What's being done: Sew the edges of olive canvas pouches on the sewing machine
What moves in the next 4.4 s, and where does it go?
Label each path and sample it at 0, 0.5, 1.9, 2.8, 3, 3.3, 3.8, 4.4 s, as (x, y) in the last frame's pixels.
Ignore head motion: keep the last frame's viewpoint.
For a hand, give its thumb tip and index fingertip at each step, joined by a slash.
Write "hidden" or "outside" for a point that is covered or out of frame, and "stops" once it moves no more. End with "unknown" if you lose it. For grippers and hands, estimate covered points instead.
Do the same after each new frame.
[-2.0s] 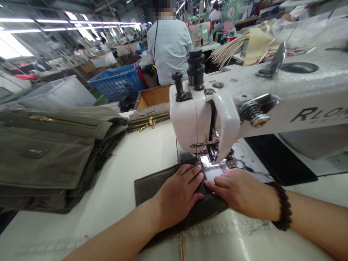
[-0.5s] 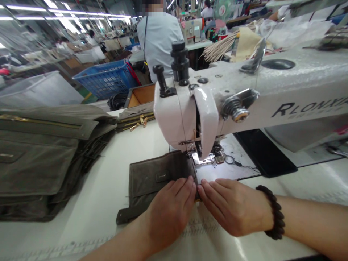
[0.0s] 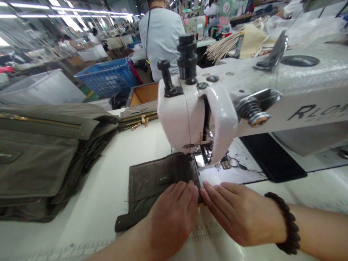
olive canvas zipper pouch: (162, 190) (164, 190) (160, 169) (161, 168) (161, 168) (161, 168) (161, 164) (161, 161)
left hand: (190, 205)/(199, 191) (193, 203)/(200, 191) (193, 169)/(196, 169) (185, 179)/(193, 169) (186, 180)/(193, 170) (188, 180)/(195, 173) (184, 177)/(189, 172) (186, 170)/(190, 167)
right hand: (216, 214)/(201, 197) (217, 210)/(204, 196) (205, 167)/(204, 165) (208, 172)/(200, 169) (210, 171)/(202, 169) (206, 168)/(202, 166) (210, 170)/(201, 170) (214, 166)/(199, 162)

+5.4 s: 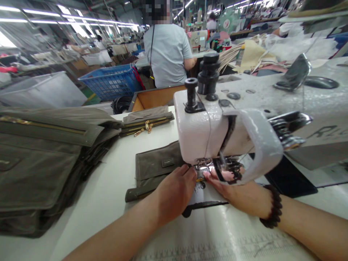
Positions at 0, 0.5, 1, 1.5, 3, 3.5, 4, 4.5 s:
olive canvas zipper pouch: (165, 171) (165, 169) (161, 217) (55, 103) hidden hidden hidden hidden
olive canvas zipper pouch: (28, 159) (28, 159) (28, 159) (28, 159) outside outside hidden outside
left hand: (192, 185)/(195, 180) (191, 181)/(195, 176) (190, 257)/(199, 237) (17, 112)/(6, 78) unknown
right hand: (222, 180)/(206, 177) (215, 176)/(205, 171) (212, 193)/(223, 192) (213, 192)/(221, 197) outside outside unknown

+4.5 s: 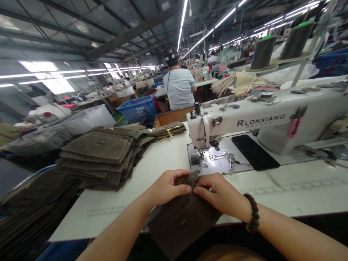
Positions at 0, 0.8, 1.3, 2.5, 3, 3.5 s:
olive canvas zipper pouch: (184, 216) (186, 211) (186, 211) (181, 205) (185, 190) (187, 188)
left hand: (192, 191)/(195, 178) (192, 179)/(193, 179) (190, 178)/(191, 179) (189, 174)/(191, 176) (198, 166)/(197, 170) (200, 165)/(200, 168)
right hand: (195, 188)/(204, 198) (198, 191)/(212, 204) (198, 191)/(214, 203) (202, 193)/(197, 184) (208, 179)/(204, 180) (212, 181)/(212, 184)

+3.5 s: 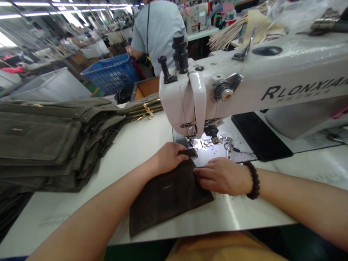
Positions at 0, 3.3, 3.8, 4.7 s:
olive canvas zipper pouch: (169, 190) (167, 171) (165, 173) (171, 162)
left hand: (187, 157)/(188, 160) (178, 141)/(181, 142) (178, 143)/(180, 144) (185, 136)/(190, 130)
right hand: (203, 183)/(202, 183) (221, 171)/(207, 165) (194, 169)/(187, 167) (200, 168)/(193, 163)

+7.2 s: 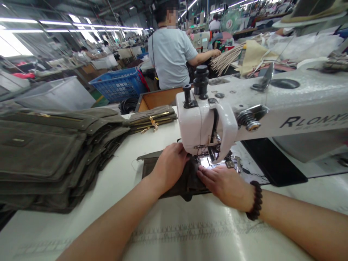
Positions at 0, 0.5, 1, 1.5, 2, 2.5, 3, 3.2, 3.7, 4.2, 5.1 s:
olive canvas zipper pouch: (173, 174) (169, 168) (169, 166) (170, 167) (171, 168) (171, 168) (172, 169) (172, 168) (172, 169) (171, 168) (171, 166)
left hand: (189, 159)/(191, 154) (192, 185)/(196, 175) (195, 184)/(195, 183) (193, 179)/(198, 172) (200, 187)/(204, 182) (204, 189)/(205, 188) (204, 190)/(209, 188) (204, 190)/(208, 188) (204, 192)/(206, 189) stops
right hand: (208, 181)/(196, 171) (207, 180)/(196, 172) (238, 191)/(229, 177) (207, 165)/(209, 165) (209, 194)/(209, 193) (211, 198)/(212, 195) (213, 198)/(213, 195) (213, 199)/(213, 195) (216, 201)/(225, 202) (214, 192)/(209, 189) (214, 194)/(206, 186)

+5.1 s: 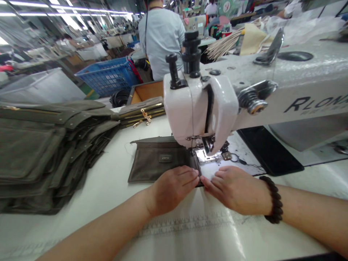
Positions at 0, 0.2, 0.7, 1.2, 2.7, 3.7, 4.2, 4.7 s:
olive canvas zipper pouch: (164, 160) (164, 156) (164, 146) (162, 144) (177, 210) (183, 219) (183, 222) (184, 226)
left hand: (196, 187)/(200, 181) (194, 179)/(198, 175) (190, 163)/(193, 161) (190, 155)/(191, 155) (198, 185)/(196, 171) outside outside outside
right hand: (209, 188)/(201, 179) (206, 184)/(199, 173) (202, 183)/(199, 169) (202, 183)/(199, 170) (204, 183)/(201, 171) outside outside/(235, 260) outside

